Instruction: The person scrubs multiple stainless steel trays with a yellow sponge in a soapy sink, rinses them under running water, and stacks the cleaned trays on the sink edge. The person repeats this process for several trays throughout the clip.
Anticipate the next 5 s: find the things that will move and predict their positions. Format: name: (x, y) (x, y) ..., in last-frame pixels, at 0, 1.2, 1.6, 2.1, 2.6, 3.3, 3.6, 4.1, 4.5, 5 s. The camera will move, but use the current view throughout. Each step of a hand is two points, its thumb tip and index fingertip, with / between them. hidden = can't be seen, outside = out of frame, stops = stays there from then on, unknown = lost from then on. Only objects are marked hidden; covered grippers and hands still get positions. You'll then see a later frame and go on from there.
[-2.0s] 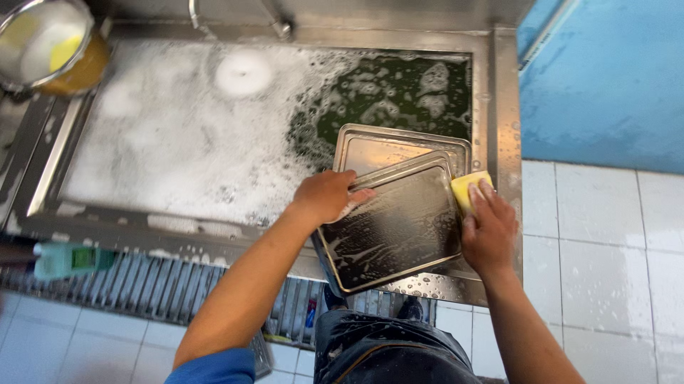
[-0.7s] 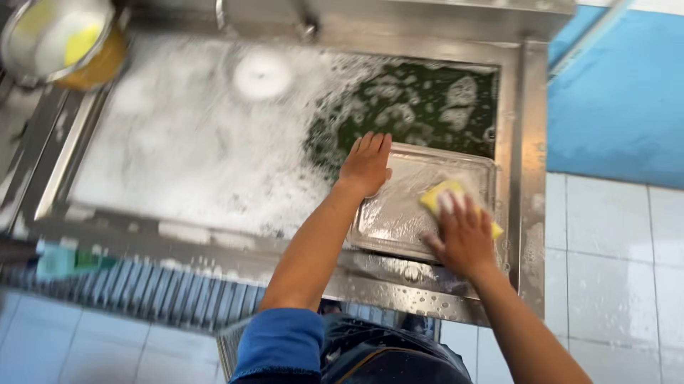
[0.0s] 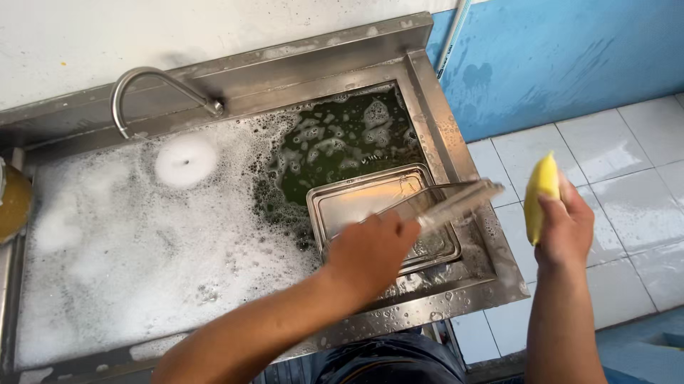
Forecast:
yellow sponge: (541, 194) (414, 195) (441, 223) (376, 281) (416, 221) (426, 226) (412, 231) (414, 232) (410, 236) (420, 231)
stainless steel tray: (369, 205) (376, 233) (379, 218) (400, 240) (390, 248) (388, 246) (390, 249) stops
left hand: (393, 249)/(396, 236) (350, 197)/(345, 186) (333, 184)/(331, 172) (373, 214)/(356, 199) (367, 208)/(349, 205) (365, 205)/(345, 207) stops
right hand: (542, 200)/(544, 178) (399, 218)/(394, 199) (456, 243)/(447, 224) (390, 292)/(370, 270) (407, 253)/(396, 236) (413, 256)/(415, 246) (405, 255)/(403, 250) (407, 261)/(407, 254) (409, 266)/(405, 260) (406, 260)/(402, 252)

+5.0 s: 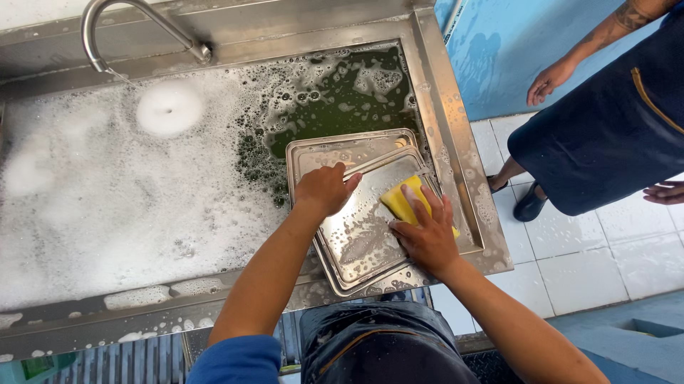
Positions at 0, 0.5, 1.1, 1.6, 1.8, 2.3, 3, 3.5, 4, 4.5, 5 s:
yellow sponge: (411, 204) (419, 200) (419, 201) (358, 235) (471, 147) (396, 182) (534, 174) (388, 137) (351, 219) (326, 223) (362, 244)
stainless steel tray: (376, 222) (377, 220) (382, 219) (380, 219) (328, 250) hidden hidden hidden hidden hidden hidden
stainless steel tray: (338, 154) (338, 154) (338, 154) (338, 154) (338, 154) (362, 192) (386, 142) (353, 196) (335, 197) (365, 193) (360, 206)
left hand: (359, 174)/(339, 176) (359, 174)/(338, 177) (359, 174)/(339, 178) (350, 170)/(333, 187) (300, 197)/(280, 216) (327, 168)/(320, 139) (328, 185)/(334, 172) (322, 179)/(308, 163) (387, 172)/(382, 149) (349, 167)/(345, 151) (348, 155)/(340, 141)
right hand: (394, 231)/(390, 223) (389, 233)/(382, 219) (411, 266)/(413, 259) (353, 252)/(341, 232) (466, 165)/(471, 140) (343, 220)/(356, 176) (521, 179)/(527, 152) (381, 163)/(373, 137) (373, 240)/(355, 218) (322, 254)/(319, 217) (374, 267)/(351, 255)

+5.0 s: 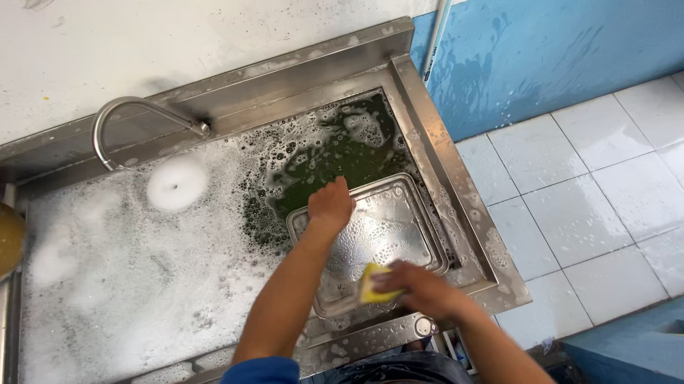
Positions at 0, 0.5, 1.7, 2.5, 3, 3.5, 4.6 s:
yellow sponge: (377, 284) (399, 229) (402, 206) (405, 203) (385, 201) (385, 205) (366, 190)
stainless steel tray: (369, 247) (370, 239) (240, 330) hidden hidden hidden (228, 205)
stainless steel tray: (388, 246) (388, 246) (369, 234) (371, 223) stops
left hand: (350, 198)/(341, 186) (384, 229)/(384, 210) (351, 227)/(351, 223) (280, 248)/(270, 234) (282, 266)/(274, 248) (204, 225)/(236, 211) (237, 209)/(222, 210)
right hand: (393, 305)/(368, 296) (386, 256)/(370, 244) (400, 229)/(395, 209) (405, 231)/(399, 207) (390, 232)/(381, 209) (388, 233)/(379, 210) (369, 216)/(362, 197)

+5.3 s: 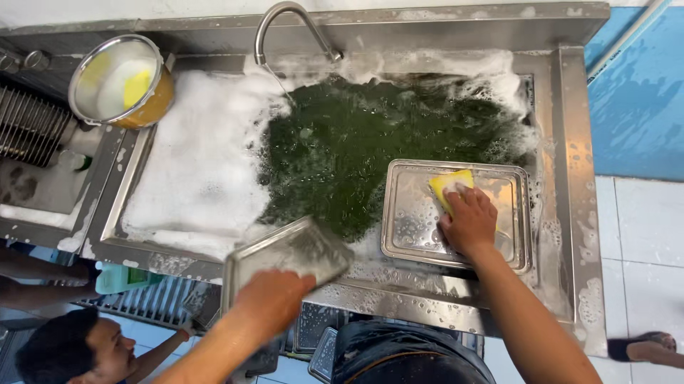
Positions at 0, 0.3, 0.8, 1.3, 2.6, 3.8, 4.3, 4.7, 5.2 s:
yellow sponge: (452, 188) (458, 206) (465, 189) (488, 238) (629, 264) (521, 219) (521, 220) (518, 217) (423, 280)
stainless steel tray: (286, 267) (266, 295) hidden hidden hidden hidden hidden hidden hidden
stainless steel tray: (455, 215) (455, 215) (449, 216) (439, 229) (467, 201) (465, 241) (475, 242) (465, 239) (479, 259)
left hand: (290, 300)/(297, 291) (300, 365)/(288, 361) (439, 188)/(439, 170) (449, 179)/(450, 177) (417, 184)/(414, 164) (469, 256)/(469, 257) (470, 261)/(469, 261) (469, 279)/(468, 279) (460, 217)/(437, 206)
right hand: (445, 216)/(445, 193) (450, 235)/(447, 211) (440, 225)/(440, 206) (478, 259)/(483, 237) (628, 273)/(650, 248) (507, 244)/(510, 218) (505, 244)/(509, 217) (501, 243)/(504, 214) (441, 300)/(424, 274)

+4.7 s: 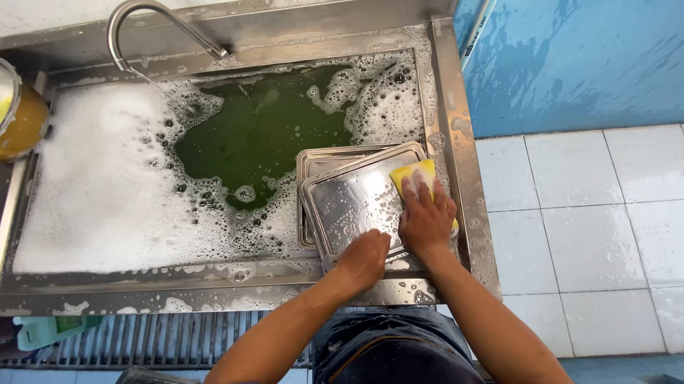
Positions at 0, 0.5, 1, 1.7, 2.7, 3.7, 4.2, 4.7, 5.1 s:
yellow sponge: (417, 182) (337, 258) (443, 187) (387, 179) (453, 221) (337, 244) (379, 204) (370, 168) (407, 259)
stainless steel tray: (369, 211) (385, 227) (452, 86) (435, 51) (435, 51) (435, 51) hidden hidden hidden
stainless steel tray: (323, 163) (323, 163) (323, 163) (353, 187) (357, 203) (406, 130) (430, 45) (438, 50) (438, 50)
stainless steel tray: hidden hidden hidden hidden hidden (370, 222) (370, 222) (380, 204) (362, 213)
left hand: (383, 249)/(384, 248) (366, 191)/(346, 186) (421, 123)/(435, 112) (366, 149)/(366, 142) (340, 157)/(338, 146) (366, 140)/(353, 138) (409, 107)/(424, 100) (358, 158)/(357, 150) (347, 166)/(346, 151)
right hand: (408, 209)/(405, 182) (357, 273)/(336, 252) (444, 216)/(442, 190) (351, 228)/(356, 186) (459, 230)/(463, 202) (347, 262)/(330, 245) (375, 235)/(363, 207) (372, 204)/(361, 183) (416, 265)/(403, 250)

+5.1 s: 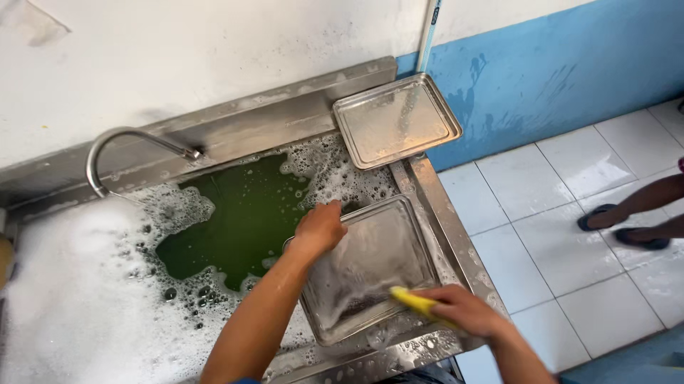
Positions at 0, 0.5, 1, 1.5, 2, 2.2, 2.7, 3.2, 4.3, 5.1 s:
yellow sponge: (419, 304) (359, 265) (323, 285) (361, 297) (357, 274) (355, 228) (426, 276) (351, 308) (396, 233) (503, 229)
stainless steel tray: (366, 269) (367, 267) (382, 246) (384, 121) (393, 111) (393, 111) (393, 111) (393, 111) hidden hidden
stainless steel tray: hidden (424, 287) (424, 287) (424, 287) (365, 255) (366, 261) (360, 263) (382, 282) (387, 110) (387, 110)
stainless steel tray: hidden hidden hidden hidden hidden hidden hidden (351, 247) (351, 247) (385, 250)
left hand: (341, 227)/(336, 213) (358, 268)/(345, 239) (342, 221)/(336, 224) (376, 163)/(380, 156) (343, 225)/(337, 213) (333, 224)/(332, 216) (333, 225)/(325, 213) (360, 267)/(339, 244) (364, 186)/(367, 176) (391, 299)/(393, 283)
right hand: (430, 308)/(412, 295) (373, 296)/(356, 277) (343, 298)/(329, 289) (383, 322)/(364, 306) (370, 288)/(357, 280) (365, 258)/(354, 242) (432, 285)/(424, 263) (374, 326)/(358, 310) (393, 260)/(386, 240) (499, 238)/(499, 215)

